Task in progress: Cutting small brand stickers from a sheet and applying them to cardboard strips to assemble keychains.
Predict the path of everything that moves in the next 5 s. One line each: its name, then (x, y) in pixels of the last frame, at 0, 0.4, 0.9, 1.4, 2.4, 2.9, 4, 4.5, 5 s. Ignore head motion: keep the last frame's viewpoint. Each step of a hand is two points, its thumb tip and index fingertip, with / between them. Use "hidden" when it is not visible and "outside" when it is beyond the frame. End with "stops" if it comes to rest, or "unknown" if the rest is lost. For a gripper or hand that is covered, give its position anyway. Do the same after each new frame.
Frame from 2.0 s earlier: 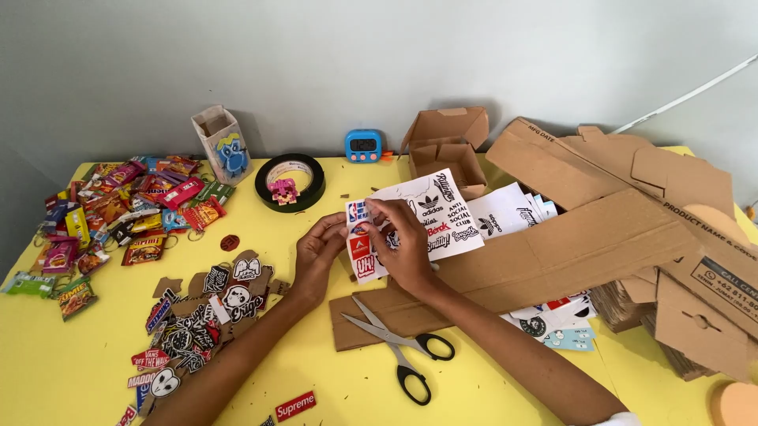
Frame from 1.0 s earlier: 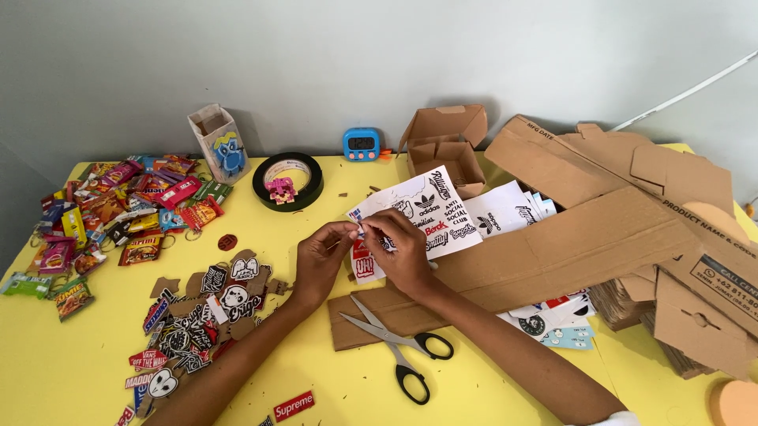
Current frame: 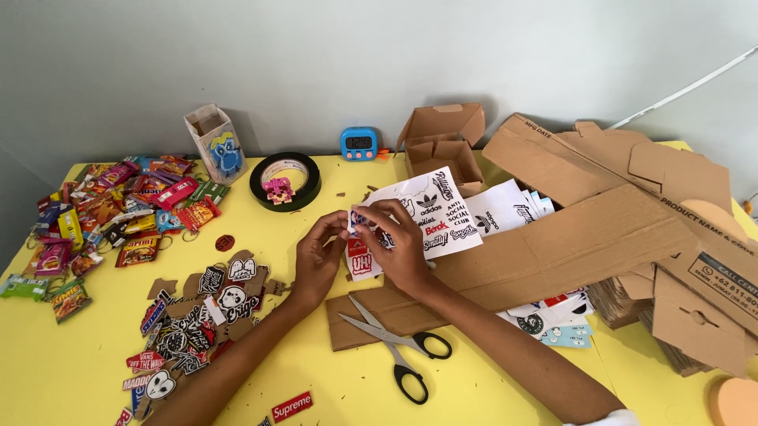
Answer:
white sheet of brand logo stickers: (417, 220) (411, 218) (384, 170) (368, 155) (306, 184) (304, 185) (305, 184) (326, 183) (340, 175)
small blue, red and white sticker: (355, 221) (346, 233) (323, 218) (346, 224) (355, 233) (356, 235) (355, 230) (359, 224) (360, 222)
left hand: (346, 233)/(348, 212) (332, 222)/(337, 219) (309, 220)/(311, 217) (341, 233)/(340, 229) (352, 238)/(354, 230) (351, 237)/(352, 230) (345, 238)/(348, 231) (336, 237)/(336, 235) (329, 234)/(328, 232)
right hand: (363, 224)/(354, 204) (342, 248)/(338, 221) (347, 238)/(339, 221) (353, 235)/(346, 219) (358, 234)/(356, 231) (362, 231)/(356, 231) (362, 229)/(357, 228) (369, 221)/(363, 220) (374, 220)/(368, 221)

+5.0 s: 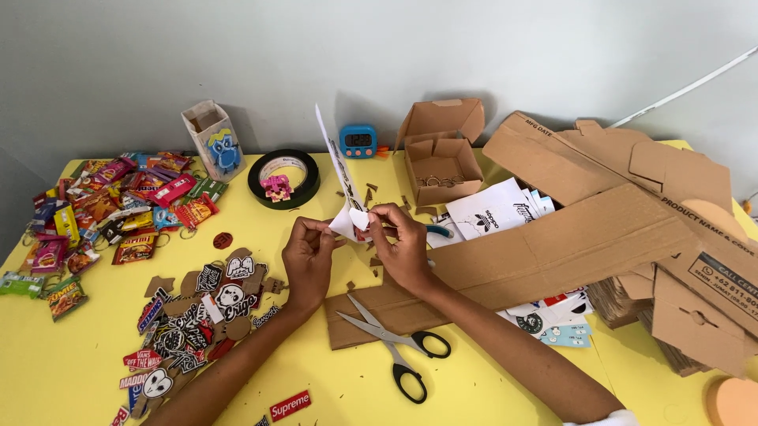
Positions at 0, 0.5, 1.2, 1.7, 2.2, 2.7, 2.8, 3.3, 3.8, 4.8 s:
white sheet of brand logo stickers: (340, 173) (335, 165) (302, 188) stops
small blue, red and white sticker: (360, 220) (356, 223) (343, 231) (346, 223) (347, 223) (347, 238) stops
right hand: (374, 218)/(368, 219) (363, 228)/(359, 227) (344, 240)/(350, 228) (350, 235)/(351, 234) (351, 235)/(355, 238) (357, 227)/(350, 218) (353, 229)/(350, 220) (351, 235)/(353, 234) (351, 238)/(353, 234) (350, 242)/(347, 235)

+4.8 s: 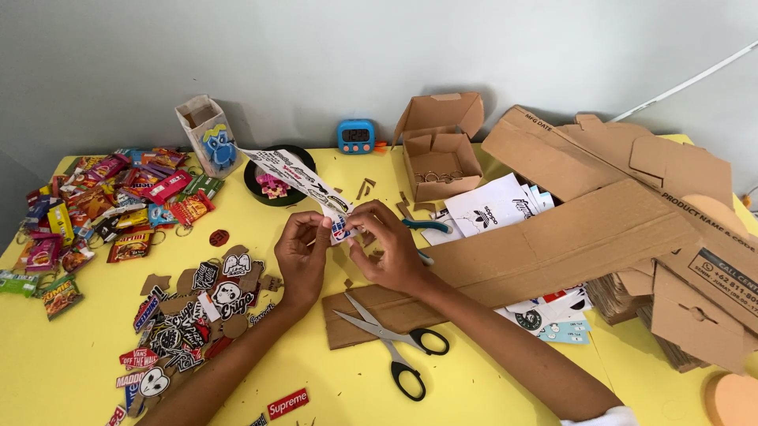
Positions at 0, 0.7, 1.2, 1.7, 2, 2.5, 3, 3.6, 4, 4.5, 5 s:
white sheet of brand logo stickers: (303, 181) (306, 181) (305, 179) (306, 179) (305, 177) (307, 179) (311, 181) (327, 189) (330, 177) stops
small blue, red and white sticker: (340, 232) (350, 220) (347, 221) (343, 223) (343, 223) (346, 219) (354, 219) (359, 220) (355, 225) (353, 224) (344, 230)
left hand: (326, 219)/(324, 220) (325, 220)/(326, 221) (319, 221)/(320, 221) (316, 222)/(317, 221) (318, 220)/(319, 219) (315, 220)/(316, 220) (314, 219)/(316, 220) (316, 223)/(317, 225) (314, 225)/(315, 225) (347, 232)/(322, 214) (339, 234)/(317, 212)
right hand: (347, 239)/(345, 231) (355, 227)/(353, 227) (352, 229)/(350, 231) (350, 235)/(349, 241) (349, 235)/(348, 237) (351, 230)/(352, 232) (366, 222)/(362, 218) (372, 218)/(370, 208) (369, 222)/(355, 220) (363, 224)/(345, 218) (353, 233)/(350, 227)

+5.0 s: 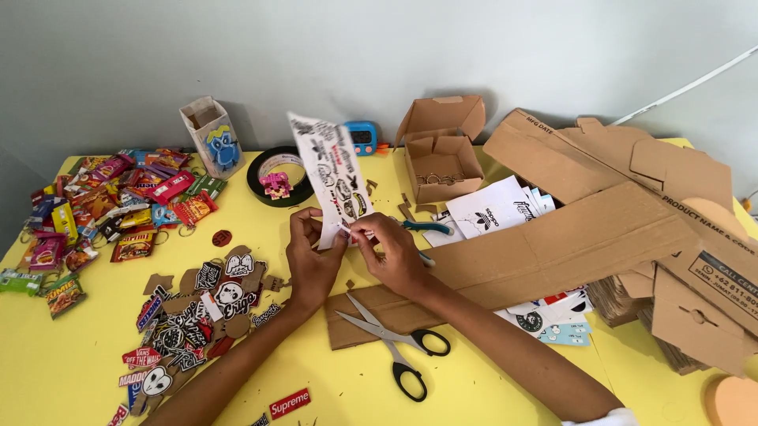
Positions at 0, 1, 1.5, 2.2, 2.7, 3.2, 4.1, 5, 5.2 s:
white sheet of brand logo stickers: (332, 175) (339, 170) (340, 171) (318, 171) (303, 175) (303, 169) (188, 150) (202, 275) (202, 275)
small blue, red and white sticker: (346, 231) (338, 233) (339, 235) (333, 232) (330, 240) (331, 241) (357, 255) (368, 233) (367, 232)
left hand: (340, 235)/(319, 213) (331, 238)/(311, 213) (331, 239)/(310, 215) (316, 224)/(318, 207) (317, 223)/(312, 209) (317, 222)/(312, 209) (142, 180)/(152, 156) (352, 243)/(359, 228) (345, 245)/(347, 218)
right hand: (355, 234)/(351, 228) (341, 252)/(336, 250) (341, 258)/(336, 256) (336, 249)/(330, 241) (335, 253)/(335, 252) (337, 255)/(340, 254) (362, 249)/(358, 245) (362, 237)/(370, 224) (362, 234)/(367, 219)

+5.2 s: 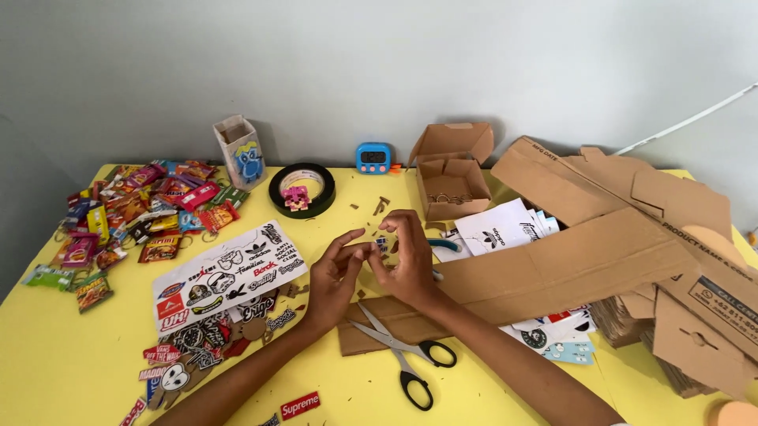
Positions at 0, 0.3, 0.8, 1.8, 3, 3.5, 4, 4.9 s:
small blue, red and white sticker: (381, 243) (371, 244) (372, 230) (374, 242) (360, 252) (350, 235) (360, 238) (397, 277)
teal-handled cutting pliers: (438, 247) (438, 247) (438, 247) (438, 247) (438, 247) (438, 247) (411, 244) (397, 234)
left hand: (360, 254)/(363, 229) (359, 257)/(362, 226) (342, 241)/(358, 233) (343, 243)/(366, 241) (350, 247)/(365, 250) (345, 242)/(349, 239) (362, 247)/(360, 240) (391, 281)/(394, 274)
right hand: (376, 244)/(383, 229) (364, 249)/(374, 230) (375, 235)/(385, 228) (363, 249)/(374, 229) (359, 251)/(370, 229) (354, 263)/(360, 238) (416, 264)/(407, 229) (400, 276)/(397, 271)

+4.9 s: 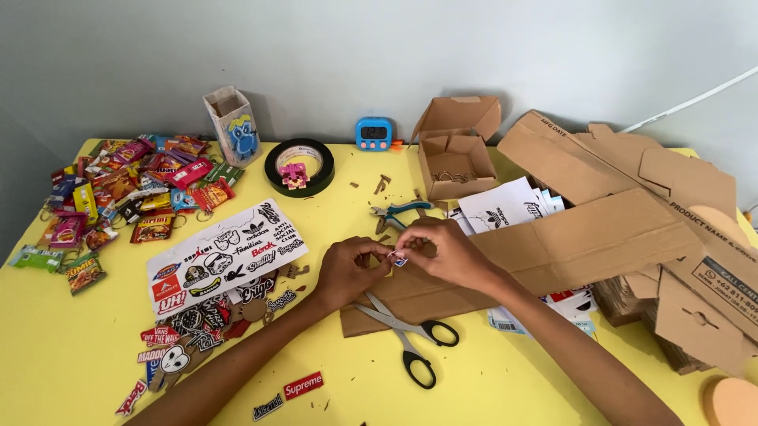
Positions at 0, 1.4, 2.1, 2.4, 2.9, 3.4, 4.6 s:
right hand: (401, 257)/(398, 251) (413, 258)/(412, 257) (411, 263)/(415, 257) (414, 261)/(413, 259) (413, 260)/(412, 257) (411, 259)/(412, 258) (410, 257)/(430, 237)

